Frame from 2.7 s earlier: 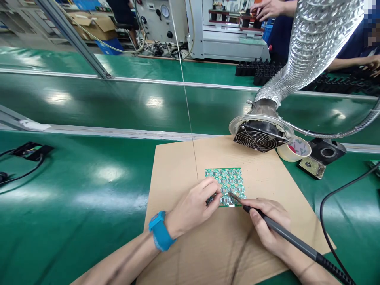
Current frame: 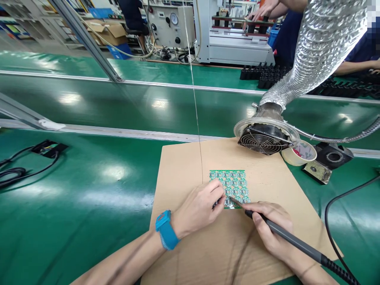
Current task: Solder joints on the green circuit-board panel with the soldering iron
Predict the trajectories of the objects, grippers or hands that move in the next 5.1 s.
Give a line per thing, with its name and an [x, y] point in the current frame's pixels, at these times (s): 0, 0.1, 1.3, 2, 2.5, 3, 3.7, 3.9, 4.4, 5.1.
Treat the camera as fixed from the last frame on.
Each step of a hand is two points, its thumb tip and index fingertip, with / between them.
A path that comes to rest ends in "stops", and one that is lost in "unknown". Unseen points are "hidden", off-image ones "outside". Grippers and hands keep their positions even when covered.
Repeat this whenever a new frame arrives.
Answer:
grey soldering iron: [279, 231] [278, 230] [286, 254] [278, 248] [279, 248] [281, 249] [283, 251] [281, 251] [285, 254] [277, 252]
thin silver solder wire: [197, 120] [197, 120] [189, 119] [192, 121] [193, 120] [198, 121] [200, 121] [200, 121] [197, 122] [197, 121]
left hand: [222, 197]/[222, 202] [223, 197]/[223, 201] [224, 201]/[225, 206] [224, 200]/[226, 203] [224, 201]/[226, 204] [225, 202]/[227, 204] [226, 205]/[230, 207] [226, 206]/[230, 208] [222, 205]/[224, 210] unknown
right hand: [256, 212]/[244, 209] [255, 212]/[243, 209] [266, 228]/[254, 221] [258, 225]/[246, 219] [259, 224]/[247, 218] [261, 226]/[248, 220] [264, 229]/[250, 223] [262, 229]/[249, 223] [266, 231]/[252, 226] [259, 231]/[244, 226]

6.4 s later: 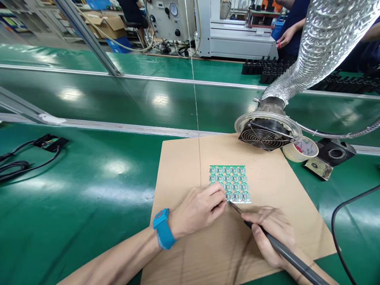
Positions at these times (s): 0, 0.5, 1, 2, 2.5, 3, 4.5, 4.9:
grey soldering iron: [275, 244] [278, 245] [275, 243] [276, 242] [276, 244] [273, 243] [363, 217] [318, 225]
thin silver solder wire: [197, 116] [198, 115] [197, 116] [197, 116] [197, 117] [197, 117] [176, 95] [180, 98]
right hand: [258, 224]/[244, 219] [262, 227]/[247, 222] [259, 224]/[244, 220] [260, 223]/[244, 218] [261, 224]/[245, 221] [256, 223]/[242, 218] [342, 176]/[337, 161] [292, 192]/[284, 179]

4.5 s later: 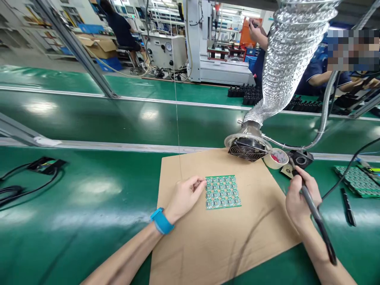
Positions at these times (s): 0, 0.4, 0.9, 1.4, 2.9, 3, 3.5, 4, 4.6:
grey soldering iron: [310, 203] [281, 210] [253, 202] [244, 195] stops
thin silver solder wire: [178, 123] [181, 125] [192, 127] [190, 127] [196, 128] stops
left hand: [204, 183]/[205, 186] [206, 177]/[204, 183] [209, 178]/[209, 181] [207, 181]/[208, 183] [211, 179]/[210, 182] stops
right hand: [296, 176]/[293, 166] [265, 190]/[259, 181] [237, 187]/[230, 184] [231, 184]/[225, 181] stops

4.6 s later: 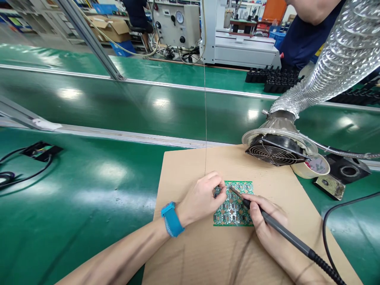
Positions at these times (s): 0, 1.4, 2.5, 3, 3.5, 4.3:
left hand: [223, 189]/[223, 193] [219, 189]/[220, 192] [217, 192]/[217, 194] stops

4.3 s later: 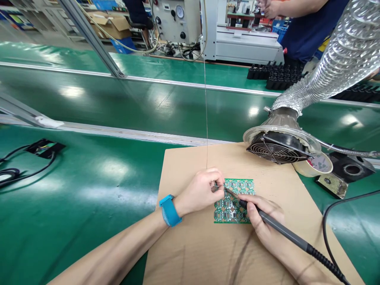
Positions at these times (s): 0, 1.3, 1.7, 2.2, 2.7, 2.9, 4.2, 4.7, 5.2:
grey soldering iron: [271, 222] [281, 239] [275, 237] [277, 238] [275, 238] [278, 240] [276, 238] [280, 242] [274, 235]
thin silver solder wire: [207, 116] [193, 116] [197, 117] [199, 118] [205, 119] stops
left hand: [217, 190]/[217, 192] [223, 187]/[220, 190] [223, 188]/[221, 193] [224, 190]/[221, 194] [225, 192]/[223, 196] [225, 194]/[223, 198] [220, 197]/[223, 199] [220, 196]/[222, 199] [218, 197]/[218, 199]
right hand: [248, 202]/[238, 198] [259, 214]/[249, 209] [255, 213]/[246, 207] [257, 214]/[246, 208] [255, 215]/[245, 209] [257, 216]/[246, 211] [257, 214]/[244, 211] [262, 222]/[250, 215] [254, 214]/[241, 212]

